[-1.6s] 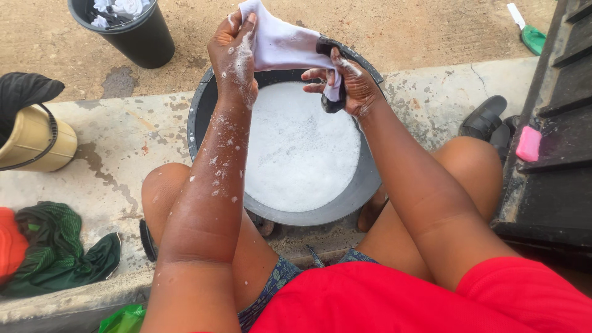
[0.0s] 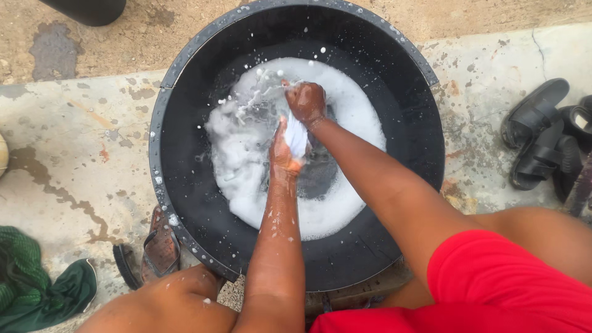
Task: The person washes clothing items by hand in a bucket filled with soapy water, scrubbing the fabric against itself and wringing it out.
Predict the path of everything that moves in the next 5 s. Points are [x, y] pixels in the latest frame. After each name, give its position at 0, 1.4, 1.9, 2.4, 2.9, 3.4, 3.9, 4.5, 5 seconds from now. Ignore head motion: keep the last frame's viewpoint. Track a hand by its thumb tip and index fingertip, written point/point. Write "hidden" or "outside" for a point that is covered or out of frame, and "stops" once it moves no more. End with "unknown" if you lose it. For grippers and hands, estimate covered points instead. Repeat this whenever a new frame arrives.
white sock with black heel and toe: [296, 132] [274, 130] [263, 158] [257, 117] [270, 129] [281, 138] [284, 143] [287, 148] [274, 141]
left hand: [277, 122]/[291, 121] [245, 118]/[255, 129] [252, 131]/[261, 135] [252, 111]/[258, 106] [256, 141]/[269, 140] [265, 127]/[269, 131] [255, 131]/[260, 132] [271, 148]/[272, 149] [248, 132]/[262, 131]
right hand: [281, 88]/[290, 98] [280, 105]/[294, 101] [250, 162]/[262, 157] [262, 114]/[270, 120] [270, 144]/[281, 136] [279, 111]/[290, 118] [248, 166]/[256, 163] [292, 139]/[294, 133] [263, 115]/[271, 116]

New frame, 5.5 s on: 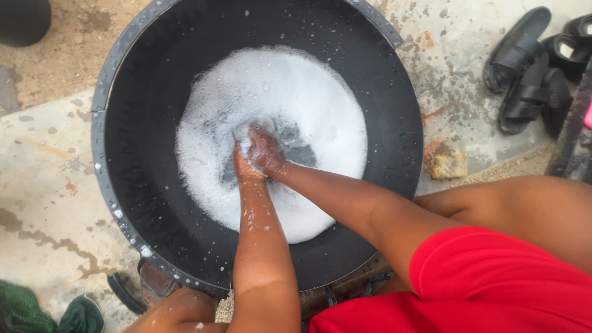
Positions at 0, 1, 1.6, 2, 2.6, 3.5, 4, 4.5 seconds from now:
white sock with black heel and toe: [245, 146] hidden [252, 140] [249, 136] [242, 128] [278, 172] [297, 152] [318, 129]
left hand: [235, 139]/[246, 140] [226, 137]/[230, 140] [227, 151]/[232, 152] [222, 139]/[231, 135] [218, 123]/[229, 115] [261, 149]/[248, 91] [247, 150]/[269, 90] [207, 157]/[256, 133]
right hand: [242, 151]/[244, 133] [222, 167]/[232, 158] [249, 140]/[253, 128] [219, 165]/[213, 158] [224, 145]/[230, 140] [265, 193]/[235, 128] [258, 129]/[236, 93] [279, 116]/[275, 94]

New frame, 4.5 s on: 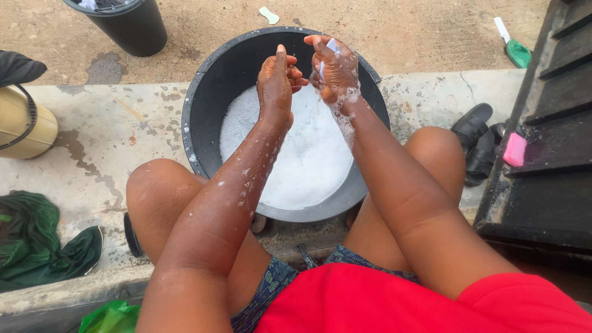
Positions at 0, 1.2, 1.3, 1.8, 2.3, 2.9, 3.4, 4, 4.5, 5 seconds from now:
white sock with black heel and toe: [327, 60] [306, 69] [310, 58] [272, 75] [304, 70] [307, 57] [311, 82] [316, 60] [316, 74] [311, 65]
left hand: [280, 50]/[298, 63] [294, 52]/[295, 53] [299, 56]/[297, 46] [271, 33]/[268, 22] [297, 46]/[310, 34] [298, 43]/[303, 57] [303, 39]/[303, 57] [299, 36]/[303, 46] [302, 54]/[303, 58] [307, 49]/[306, 56]
right hand: [314, 40]/[313, 42] [316, 43]/[304, 45] [327, 49]/[321, 35] [328, 60]/[318, 55] [326, 34]/[324, 34] [306, 62]/[312, 51] [313, 61]/[315, 55] [333, 66]/[335, 54] [336, 58]/[333, 39] [306, 86]/[308, 57]

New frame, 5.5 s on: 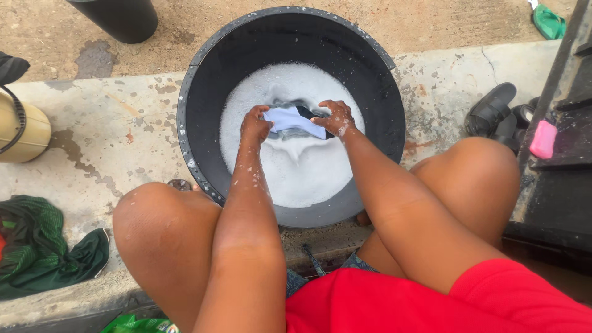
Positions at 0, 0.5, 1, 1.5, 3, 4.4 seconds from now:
white sock with black heel and toe: [294, 120] [299, 118] [285, 127] [301, 139] hidden hidden
left hand: [274, 124]/[268, 107] [294, 131]/[281, 145] [271, 120]/[289, 123] [292, 125]/[297, 133] [271, 33]/[286, 33] [286, 38]/[298, 47]
right hand: [312, 123]/[320, 105] [295, 130]/[301, 120] [270, 124]/[284, 131] [286, 113]/[296, 126] [299, 16]/[313, 29] [277, 53]/[294, 75]

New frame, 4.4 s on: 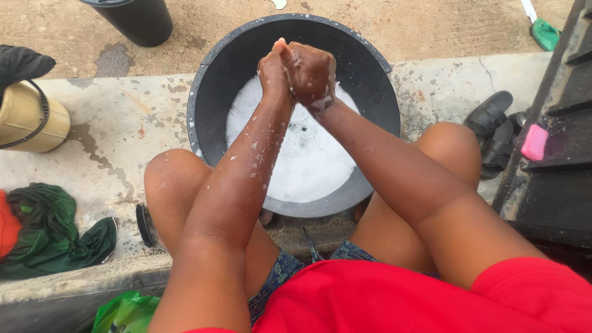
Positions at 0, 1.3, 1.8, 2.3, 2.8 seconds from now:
left hand: [287, 39]/[297, 47] [301, 29]/[301, 43] [294, 15]/[311, 2] [276, 28]/[314, 18] [296, 40]/[319, 44]
right hand: [281, 48]/[294, 70] [313, 43]/[317, 34] [311, 44]/[296, 33] [301, 58]/[300, 43] [312, 9]/[315, 43]

